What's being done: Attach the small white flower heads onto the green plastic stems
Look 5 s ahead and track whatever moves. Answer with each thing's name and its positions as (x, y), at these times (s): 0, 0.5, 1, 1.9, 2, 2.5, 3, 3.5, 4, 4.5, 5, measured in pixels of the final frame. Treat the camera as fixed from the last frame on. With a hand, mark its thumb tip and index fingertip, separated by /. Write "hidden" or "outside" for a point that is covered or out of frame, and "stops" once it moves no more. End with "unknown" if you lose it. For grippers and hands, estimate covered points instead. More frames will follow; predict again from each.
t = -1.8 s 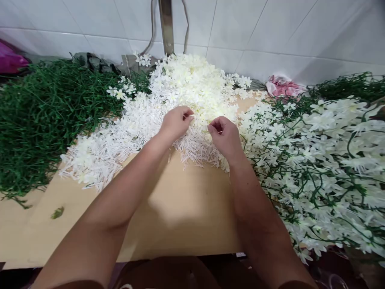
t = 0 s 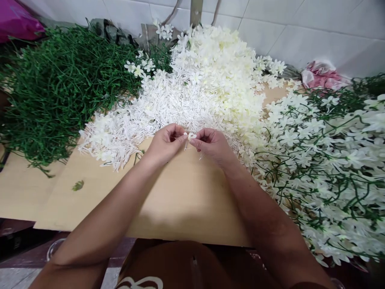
forked green plastic stem: hidden hidden hidden hidden hidden hidden hidden hidden hidden (164, 144) (167, 132)
left hand: (191, 137)/(184, 137) (184, 135)/(184, 129) (190, 142)/(187, 131) (194, 141)/(188, 136) (189, 137)/(184, 135) (184, 136)/(181, 135) (188, 138)/(183, 139) (187, 137)/(184, 133) (192, 141)/(185, 139) (171, 139)/(169, 141) (165, 136)/(166, 137)
right hand: (184, 143)/(196, 142) (188, 139)/(189, 137) (190, 140)/(190, 138) (187, 140)/(191, 140) (188, 138)/(193, 138) (190, 139)/(190, 134) (191, 139)/(186, 136) (194, 134)/(197, 128) (185, 141)/(188, 133) (188, 136)/(195, 138) (182, 144)/(190, 145)

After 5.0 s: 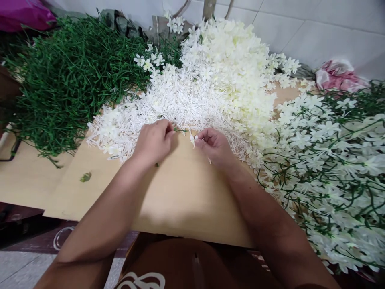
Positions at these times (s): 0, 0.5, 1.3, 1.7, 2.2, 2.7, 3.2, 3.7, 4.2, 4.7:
small white flower head: (194, 140) (190, 150) (200, 137) (199, 138) (196, 142) (194, 145) (194, 141) (194, 143) (208, 132) (178, 182)
forked green plastic stem: (174, 128) (143, 102) (192, 141) (191, 141) (189, 143) (188, 146) (188, 143) (189, 145) (189, 137) (189, 162)
left hand: (172, 133)/(173, 133) (151, 99)/(148, 107) (195, 141)/(189, 145) (194, 140)/(189, 145) (194, 141)/(187, 145) (191, 145)/(187, 148) (194, 140)/(187, 146) (194, 144)/(189, 151) (184, 133)/(189, 133) (200, 151)/(199, 152)
right hand: (191, 141)/(197, 142) (189, 151)/(192, 151) (200, 138)/(204, 141) (199, 138)/(203, 140) (190, 148)/(200, 144) (186, 148)/(197, 147) (188, 146)/(197, 144) (188, 146)/(196, 145) (208, 130)/(213, 133) (217, 126)/(220, 127)

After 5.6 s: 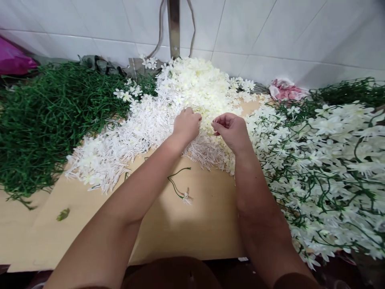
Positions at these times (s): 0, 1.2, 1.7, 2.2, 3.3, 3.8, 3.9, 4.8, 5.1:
small white flower head: hidden (184, 129) (180, 134) (179, 139) (175, 142) stops
left hand: (197, 123)/(200, 122) (183, 134)/(180, 129) (181, 138)/(177, 131) (183, 142)/(176, 134) (175, 140)/(170, 142) (175, 142)/(170, 145) stops
right hand: (211, 124)/(214, 124) (185, 132)/(188, 133) (183, 134)/(185, 135) (181, 138)/(183, 140) (177, 137)/(180, 138) (178, 141)/(178, 144) (177, 141)/(179, 143) (178, 142)/(179, 145) (176, 140)/(179, 141)

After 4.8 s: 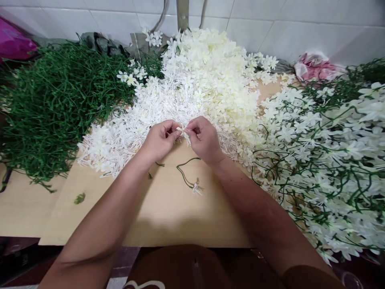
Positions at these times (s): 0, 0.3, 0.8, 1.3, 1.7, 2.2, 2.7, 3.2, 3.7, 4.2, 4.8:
small white flower head: (197, 189) (197, 189) (197, 189) (197, 189) (160, 177) (150, 175) (153, 176) (155, 173) (179, 164) (157, 170) (159, 175)
forked green plastic stem: (180, 168) (180, 168) (180, 168) (186, 179) (175, 142) (173, 141) (170, 142) (166, 147) (162, 157) (172, 140) (169, 146)
small white flower head: (183, 132) (183, 130) (182, 133) (200, 118) (184, 134) (180, 138) (177, 141) (174, 144) (179, 140) (179, 138) (177, 142)
left hand: (184, 133)/(179, 134) (181, 132)/(179, 133) (182, 134)/(178, 136) (195, 156)/(194, 154) (178, 143)/(175, 141) (180, 141)/(172, 144) (176, 142)/(171, 144) (179, 142)/(169, 146) (176, 140)/(175, 139) (176, 139)/(172, 145) (179, 142)/(173, 149)
right hand: (188, 129)/(189, 132) (185, 128)/(188, 129) (187, 132)/(187, 136) (193, 120)/(199, 120) (182, 135)/(187, 132) (178, 139)/(184, 138) (171, 145)/(182, 141) (169, 145)/(179, 144) (173, 144)/(181, 139) (177, 139)/(182, 138) (171, 146)/(181, 142)

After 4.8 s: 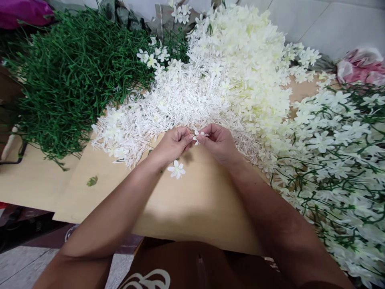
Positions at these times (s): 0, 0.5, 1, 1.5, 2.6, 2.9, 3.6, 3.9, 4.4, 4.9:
small white flower head: (176, 169) (176, 170) (177, 173) (172, 170) (171, 172) (174, 173) (167, 174) stops

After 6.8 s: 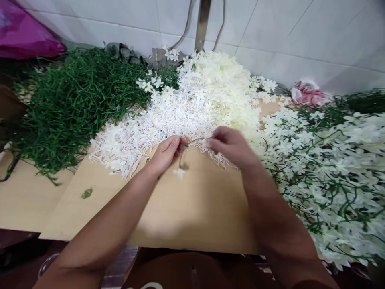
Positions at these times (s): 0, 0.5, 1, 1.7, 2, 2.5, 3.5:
thin white plastic stamen: hidden (181, 145) (182, 142) (189, 147) (189, 148) (187, 149) (241, 126)
left hand: (183, 137)/(185, 147) (175, 140)/(179, 139) (170, 149)/(175, 140) (184, 143)/(187, 140) (184, 142)/(188, 143) (181, 148)/(183, 153) (227, 128)/(228, 128)
right hand: (208, 144)/(215, 143) (224, 138)/(226, 136) (190, 140)/(185, 141) (193, 148)/(192, 150) (193, 148)/(192, 149) (191, 149)/(190, 151) (241, 128)/(244, 126)

